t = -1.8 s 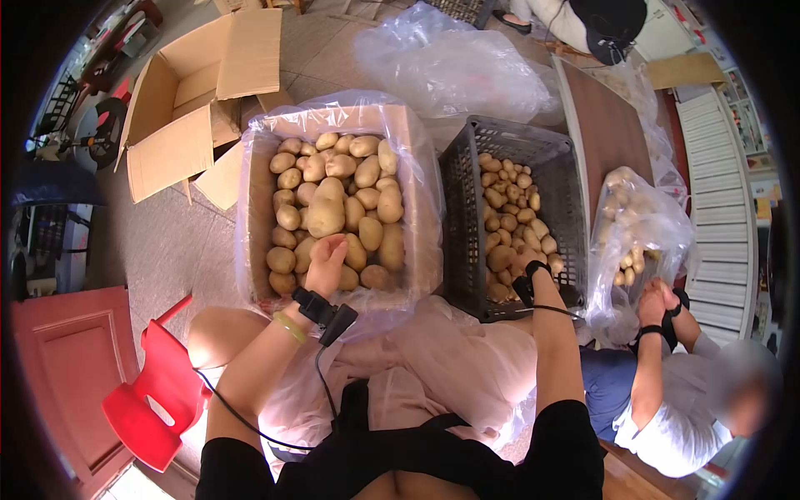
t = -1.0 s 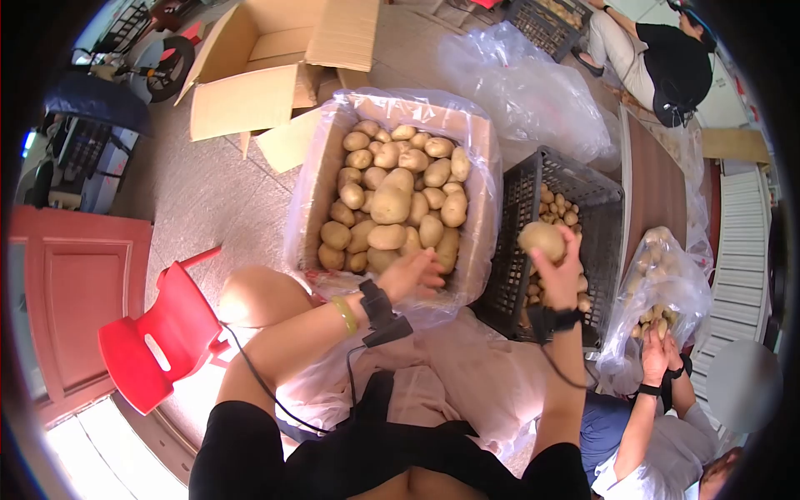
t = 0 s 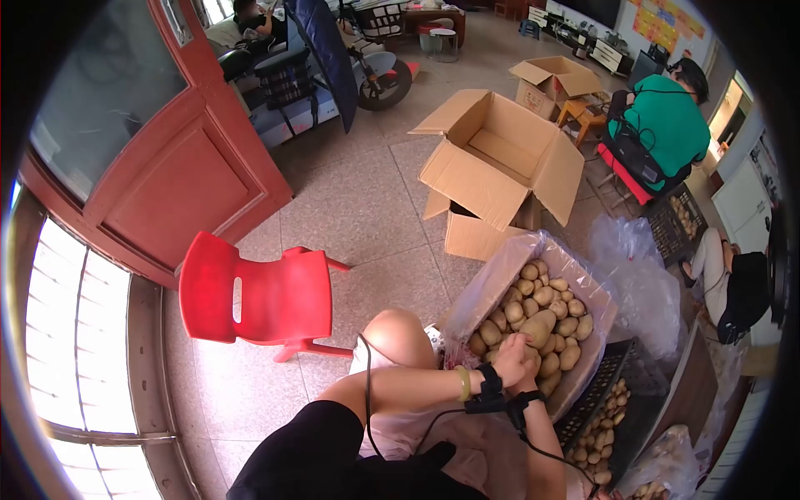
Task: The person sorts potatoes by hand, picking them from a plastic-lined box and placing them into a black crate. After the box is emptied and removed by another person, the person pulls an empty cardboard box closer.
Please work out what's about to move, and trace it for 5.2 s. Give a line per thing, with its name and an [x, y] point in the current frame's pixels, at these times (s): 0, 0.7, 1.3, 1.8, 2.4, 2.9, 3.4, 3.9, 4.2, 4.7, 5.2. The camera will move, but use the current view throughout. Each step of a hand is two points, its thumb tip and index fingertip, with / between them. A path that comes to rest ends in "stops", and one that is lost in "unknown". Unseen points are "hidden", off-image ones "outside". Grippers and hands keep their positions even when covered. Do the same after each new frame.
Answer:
large tan potato: [530, 360] [539, 366] [553, 371] hidden hidden hidden hidden hidden hidden hidden hidden
round tan potato: hidden hidden [564, 451] [609, 420] [546, 370] [561, 326] stops
oblong yellowish potato: hidden hidden hidden hidden hidden hidden hidden [582, 470] [581, 468] [615, 399] [563, 374]
left hand: [529, 360]/[530, 339] [540, 372]/[542, 355] [550, 376]/[554, 360] [558, 370]/[555, 361] [560, 357]/[566, 355] [553, 365]/[557, 359] [557, 371]/[558, 366] [560, 372]/[559, 367] [559, 370]/[557, 364] [565, 372]/[560, 385] [567, 361]/[571, 350]
right hand: [498, 366]/[503, 350] [610, 422]/[607, 423] [570, 448]/[576, 445] [618, 420]/[621, 417] [566, 366]/[552, 358] [559, 336]/[564, 331] [629, 428]/[627, 426] [588, 462]/[598, 467] [580, 459]/[592, 467] [618, 402]/[624, 390] [561, 376]/[567, 361]

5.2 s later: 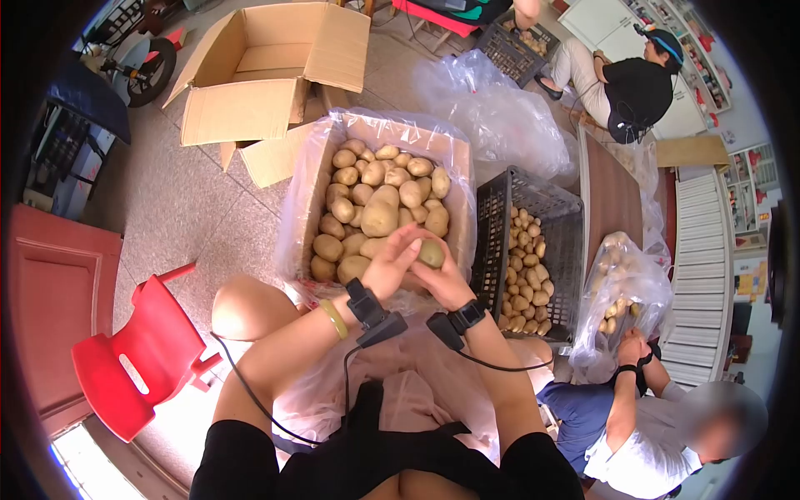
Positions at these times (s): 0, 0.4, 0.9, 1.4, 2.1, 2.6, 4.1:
oblong yellowish potato: [429, 252] [430, 185] stops
oval pale yellow potato: hidden hidden hidden hidden [534, 307] [419, 244] [353, 186]
left hand: [415, 243]/[417, 224] [407, 242]/[406, 224] [416, 243]/[417, 231] [431, 241]/[429, 230] [426, 242]/[420, 230] [410, 227]/[431, 241] [399, 241]/[386, 228]
right hand: [423, 259]/[424, 236] [427, 206]/[426, 195] [548, 243]/[546, 238] [544, 299]/[548, 298] [525, 316]/[528, 317] [433, 261]/[433, 229] [562, 301]/[560, 298]

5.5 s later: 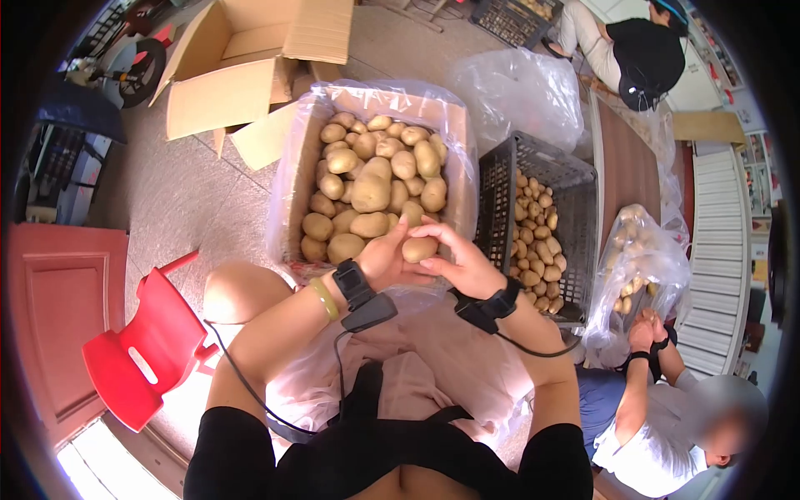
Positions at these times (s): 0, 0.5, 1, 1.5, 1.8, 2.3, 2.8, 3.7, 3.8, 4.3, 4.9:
small oval tan potato: [419, 247] [436, 261] stops
oval tan potato: hidden hidden hidden hidden hidden [553, 285] [410, 233] [332, 207] stops
left hand: [403, 218]/[433, 234] [378, 219]/[396, 213] [384, 231]/[394, 221] [409, 227]/[412, 219] [419, 222]/[420, 216] [407, 215]/[409, 212] [390, 210]/[425, 230] [359, 231]/[344, 213] [363, 232]/[347, 212] [387, 232]/[377, 214] [410, 223]/[402, 205]
right hand: [428, 263]/[419, 236] [427, 244]/[434, 225] [428, 264]/[429, 266] [563, 248]/[565, 247] [547, 290]/[560, 281] [543, 278]/[561, 279] [410, 257]/[413, 216] [345, 206]/[335, 199] [373, 202]/[367, 195] [562, 259]/[561, 255] [561, 274]/[567, 268]

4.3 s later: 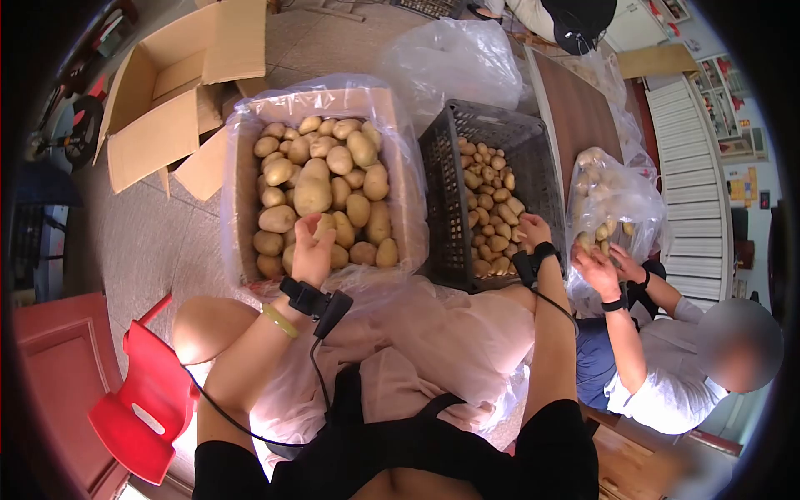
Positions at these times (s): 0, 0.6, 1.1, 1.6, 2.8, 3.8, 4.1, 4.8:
large dusty brown potato: hidden hidden [528, 249] [420, 230] [352, 175] stops
tapered tan potato: hidden hidden hidden hidden hidden [494, 259] [492, 250] [346, 216]
left hand: [331, 231]/[318, 216] [352, 217]/[341, 201] [350, 215]/[339, 200] [365, 214]/[404, 239] [329, 244]/[313, 212] [353, 228]/[343, 207] [351, 227]/[342, 204] [319, 213]/[318, 199]
right hand: [524, 217]/[523, 214] [528, 232]/[533, 225] [525, 244]/[536, 246] [423, 254]/[421, 206] [399, 161]/[405, 156] [497, 257]/[505, 256] [491, 246]/[499, 245] [342, 213]/[336, 202]

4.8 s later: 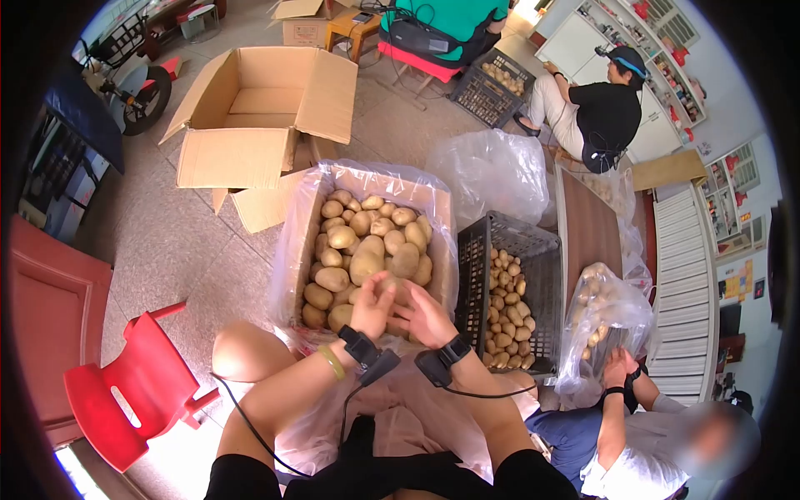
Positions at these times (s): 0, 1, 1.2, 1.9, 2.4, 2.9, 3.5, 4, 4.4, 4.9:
tapered tan potato: [395, 292] [408, 202] stops
plump golden potato: hidden hidden hidden hidden [513, 285] [392, 286] [389, 216] [385, 205] stops
left hand: [393, 287]/[390, 276] [397, 291]/[395, 283] [401, 291]/[398, 282] [408, 290]/[404, 277] [409, 288]/[409, 288] [382, 286]/[381, 281] [374, 292]/[369, 277] [382, 295]/[378, 283] [397, 295]/[393, 284] [404, 294]/[399, 284]
right hand: [412, 292]/[403, 282] [544, 286]/[541, 281] [548, 321]/[544, 319] [524, 349]/[541, 348] [506, 293]/[516, 277] [406, 283]/[396, 274] [392, 211]/[390, 213] [536, 282]/[532, 278] [527, 341]/[530, 345] [525, 342]/[521, 357]

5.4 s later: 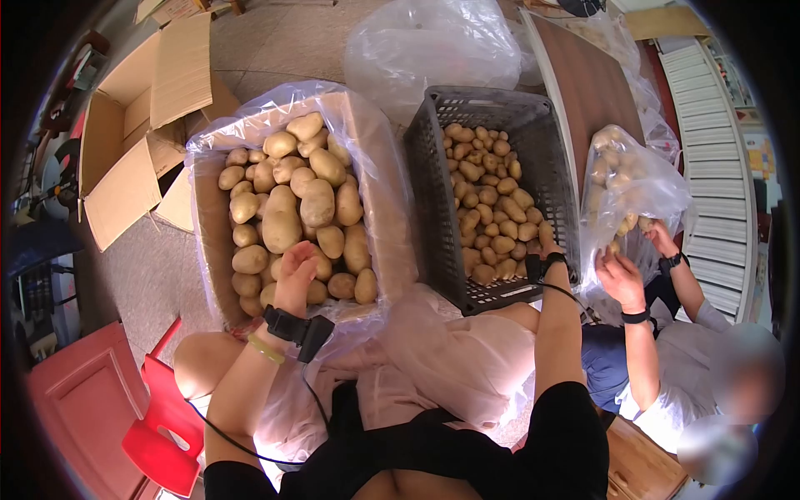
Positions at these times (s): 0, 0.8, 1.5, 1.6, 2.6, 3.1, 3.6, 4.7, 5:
oblong tan potato: [535, 247] [359, 268] [260, 182] [245, 162] stops
round tan potato: hidden hidden hidden hidden [526, 255] [512, 245] [289, 274] [220, 193] [220, 193]
right hand: [525, 249]/[546, 243] [371, 284]/[356, 247] [249, 168]/[255, 178] [254, 169]/[266, 163] [525, 254]/[541, 250] [497, 241]/[515, 239] [284, 306]/[270, 264] [379, 152]/[368, 143] [525, 216]/[524, 212]

